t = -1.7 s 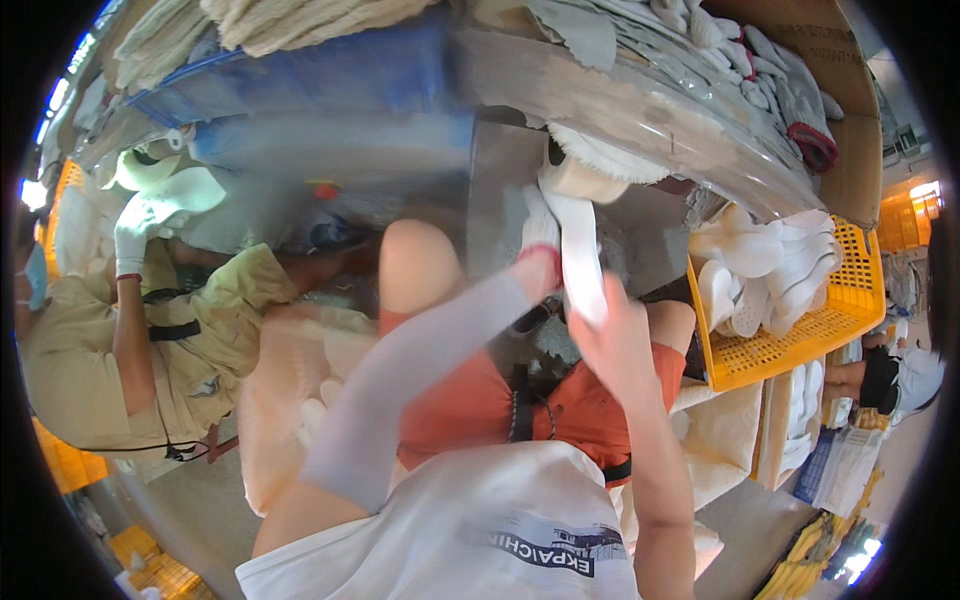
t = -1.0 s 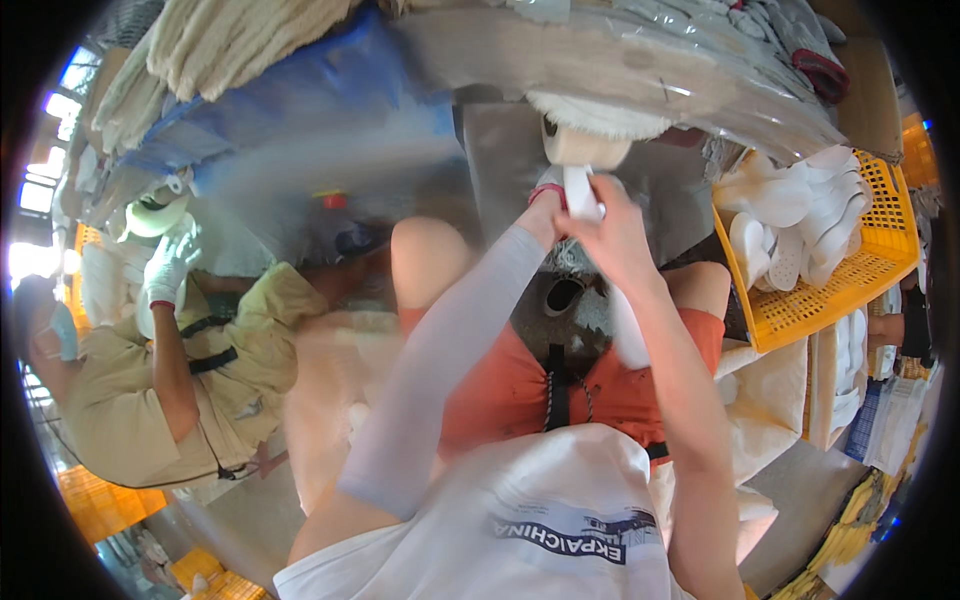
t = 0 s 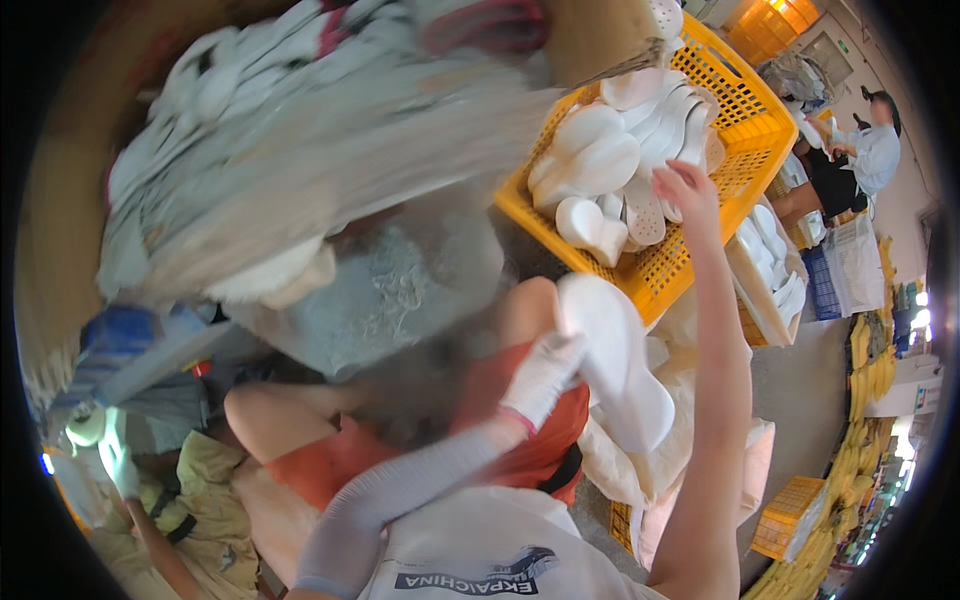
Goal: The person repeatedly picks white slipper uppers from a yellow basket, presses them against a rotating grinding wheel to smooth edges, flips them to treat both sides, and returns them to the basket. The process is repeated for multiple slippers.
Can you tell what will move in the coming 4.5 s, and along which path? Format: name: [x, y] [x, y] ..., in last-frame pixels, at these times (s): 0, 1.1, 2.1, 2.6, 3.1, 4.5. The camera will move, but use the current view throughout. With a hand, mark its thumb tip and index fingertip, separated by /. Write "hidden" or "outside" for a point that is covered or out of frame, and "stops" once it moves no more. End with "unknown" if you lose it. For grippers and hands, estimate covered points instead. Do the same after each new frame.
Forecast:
white perforated slipper: [615, 360] hidden [625, 403] stops
white perforated slipper: [690, 142] [459, 319] [392, 255] [410, 325] [416, 259] [406, 335]
left hand: [576, 341]/[580, 337] [451, 306]/[440, 279] [365, 260]/[362, 252] [385, 267]/[387, 258] [389, 242]/[387, 235] [403, 312]/[410, 297]
right hand: [662, 180]/[663, 170] [525, 386]/[537, 315] [404, 279]/[420, 245] [381, 254]/[411, 220] [426, 307]/[436, 259] [412, 389]/[431, 336]

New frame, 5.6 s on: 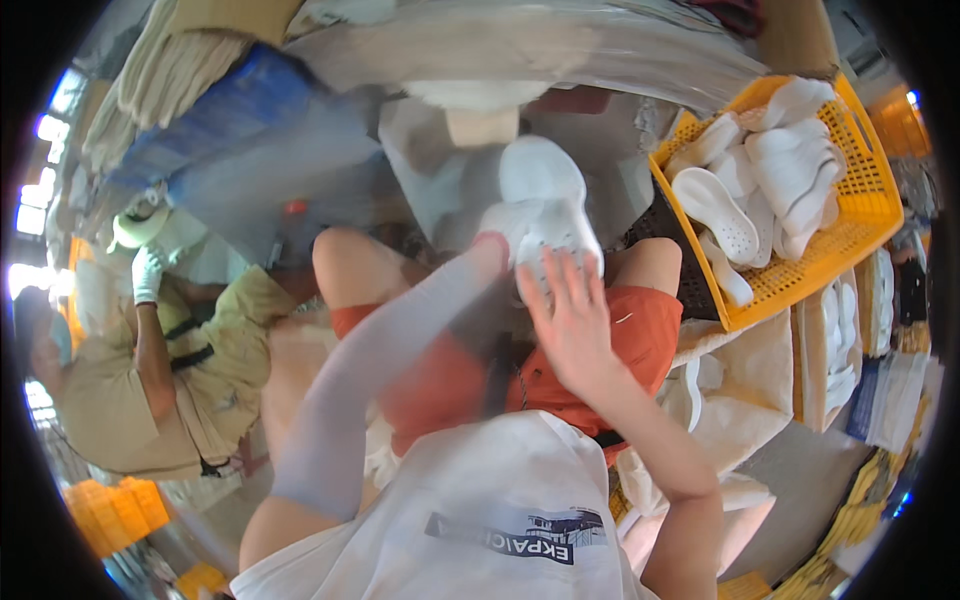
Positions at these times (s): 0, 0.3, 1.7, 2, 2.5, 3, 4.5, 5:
white perforated slipper: [547, 214] [511, 180] [525, 186] [546, 207] [535, 243] [592, 278] [711, 388] [711, 388]
white perforated slipper: [715, 214] [715, 214] [715, 214] [715, 214] [715, 214] [715, 214] [575, 163] [530, 181]
left hand: [535, 200]/[540, 196] [483, 147]/[505, 154] [498, 156]/[520, 162] [500, 154]/[529, 157] [457, 149]/[483, 149] [552, 200]/[571, 190] [541, 137]/[565, 129] [530, 176]/[518, 168]
right hand: [561, 299]/[576, 257] [482, 209]/[514, 203] [526, 214]/[535, 195] [492, 194]/[511, 169] [556, 255]/[556, 217] [697, 253]/[690, 240] [589, 185]/[627, 151] [574, 148]/[587, 143]

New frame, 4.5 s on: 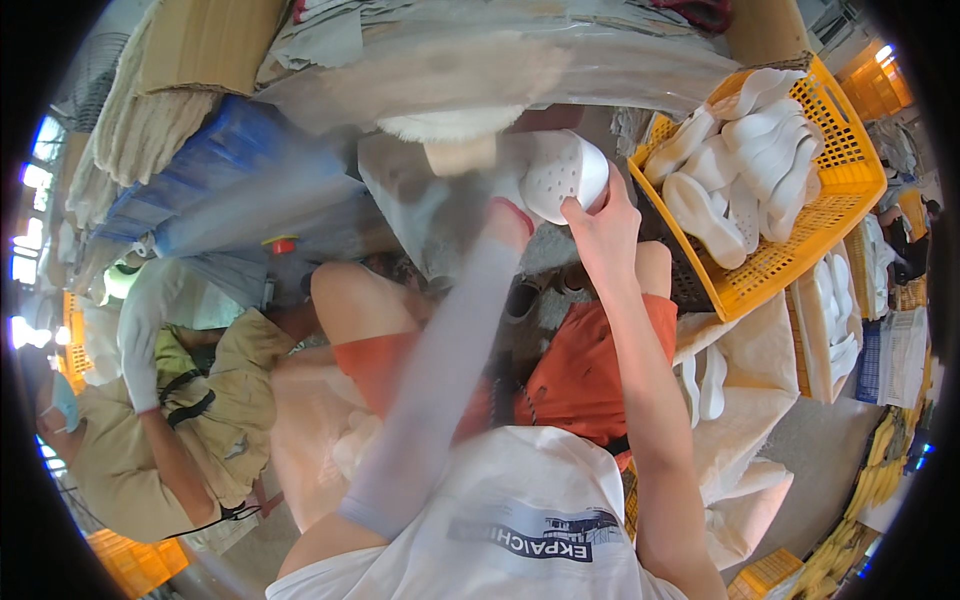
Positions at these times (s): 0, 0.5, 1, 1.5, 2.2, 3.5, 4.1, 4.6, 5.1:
white perforated slipper: [555, 175] [513, 197] [573, 185] [518, 184] [535, 211] [512, 237] [535, 225] [527, 230] [494, 194]
left hand: [519, 154]/[541, 144] [511, 195]/[499, 188] [538, 146]/[539, 147] [502, 200]/[483, 189] [519, 190]/[520, 183] [477, 170]/[506, 187] [478, 169]/[509, 166] [485, 171]/[497, 172] [474, 171]/[484, 167]
right hand: [571, 200]/[606, 161] [552, 163]/[564, 156] [572, 236]/[601, 197] [550, 170]/[540, 161] [523, 198]/[547, 162] [475, 277]/[500, 244] [482, 238]/[497, 188] [513, 265]/[518, 236] [498, 223]/[504, 209]

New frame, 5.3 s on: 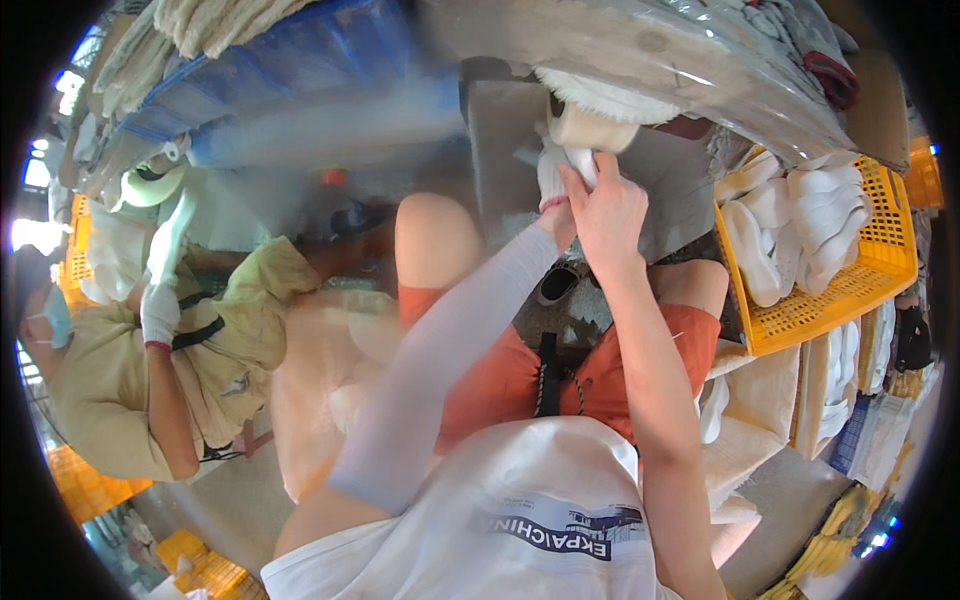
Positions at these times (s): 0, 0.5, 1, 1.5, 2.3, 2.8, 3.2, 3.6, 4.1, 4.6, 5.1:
white perforated slipper: [583, 168] [620, 268] [633, 285] [676, 345] [720, 421] stops
white perforated slipper: [750, 255] [750, 255] [750, 255] [760, 218] [665, 190] [647, 176] [622, 172] [620, 235] [648, 180] [604, 174] [603, 225]
left hand: [564, 156]/[578, 157] [564, 163]/[570, 167] [610, 212]/[631, 206] [731, 271]/[727, 279] [614, 153]/[638, 149] [614, 155]/[604, 157] [601, 189]/[586, 159] [622, 176]/[623, 177] [605, 135]/[604, 143] [601, 192]/[562, 178] [604, 194]/[606, 191]
right hand: [578, 187]/[598, 176] [628, 298]/[625, 244] [727, 312]/[724, 273] [752, 247]/[765, 242] [688, 233]/[731, 203] [673, 206]/[699, 176] [669, 176]/[667, 167] [644, 184]/[673, 164] [667, 220]/[694, 188] [651, 165]/[643, 165] [628, 189]/[645, 160]

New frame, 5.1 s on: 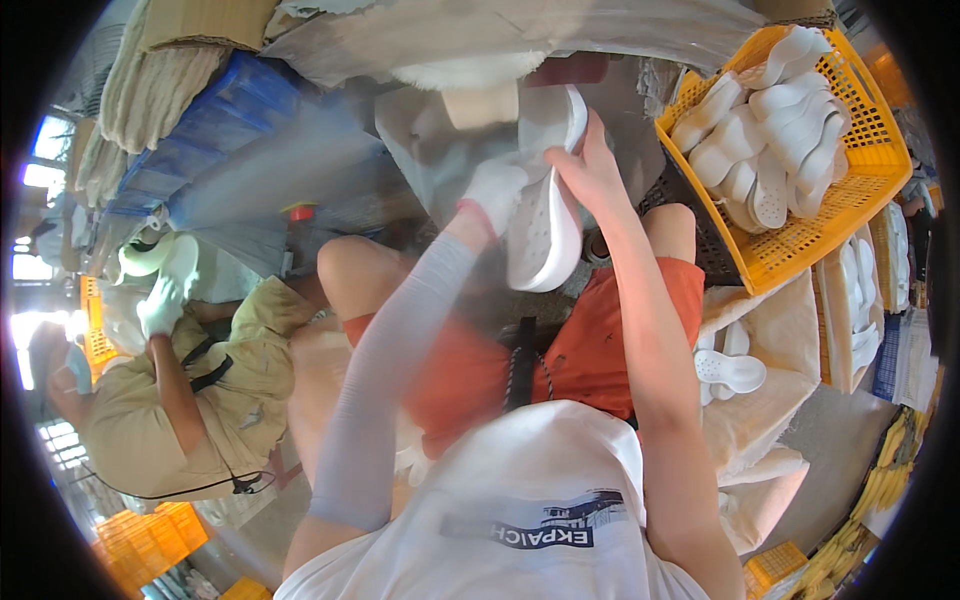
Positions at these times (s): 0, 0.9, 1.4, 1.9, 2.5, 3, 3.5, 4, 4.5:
white perforated slipper: [547, 195] [568, 221] [532, 158] [541, 146] [548, 192] [526, 173] [553, 218] [532, 196] [505, 226]
left hand: [537, 165]/[543, 161] [523, 174]/[548, 179] [472, 125]/[511, 142] [471, 123]/[510, 132] [493, 120]/[522, 126] [477, 128]/[498, 124] [486, 132]/[505, 129] [483, 148]/[479, 144] [482, 179]/[489, 147]
right hand: [554, 152]/[571, 119] [574, 279]/[585, 255] [493, 217]/[518, 194] [509, 176]/[532, 158] [501, 226]/[519, 168] [513, 204]/[526, 184] [493, 179]/[509, 151] [515, 195]/[521, 170] [529, 178]/[519, 156]

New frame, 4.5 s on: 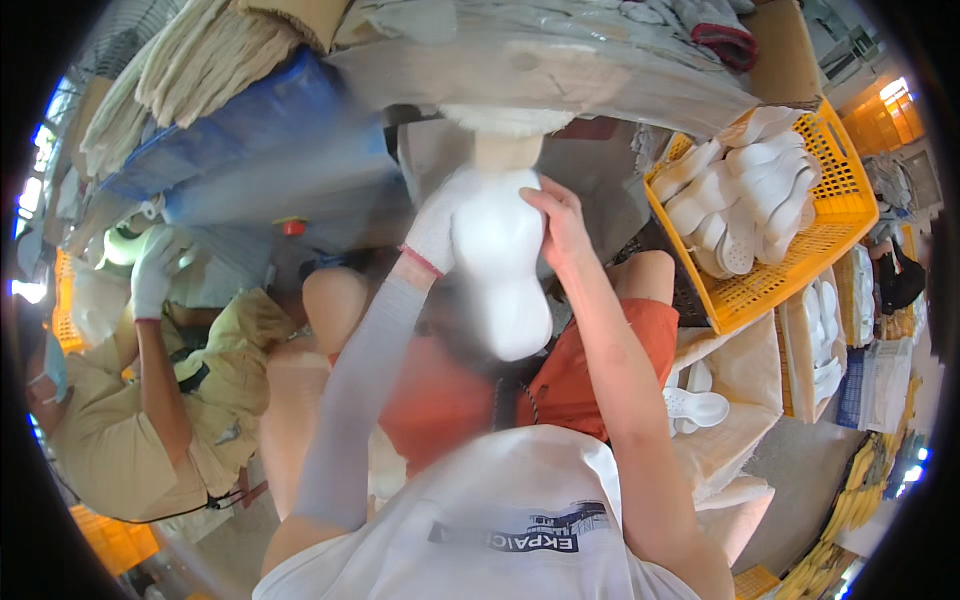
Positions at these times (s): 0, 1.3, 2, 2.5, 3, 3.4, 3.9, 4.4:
white perforated slipper: [498, 262] [482, 227] [722, 411] stops
stack of white slippers: [774, 183] [774, 183] [774, 183] [773, 182] [794, 182] [800, 220] [770, 229] [774, 221]
white perforated slipper: hidden hidden hidden hidden hidden hidden [742, 217] [709, 215]
left hand: [493, 218]/[499, 188] [436, 163]/[470, 162] [703, 306]/[698, 306] [670, 260]/[666, 263] [725, 260]/[715, 224] [776, 257]/[780, 198] [749, 201]/[722, 165] [704, 244]/[702, 205]
right hand: [531, 221]/[521, 199] [510, 234]/[518, 216] [776, 201]/[788, 206] [766, 219]/[788, 230] [784, 220]/[802, 219] [818, 228]/[832, 219] [776, 208]/[789, 201] [808, 209]/[804, 205]

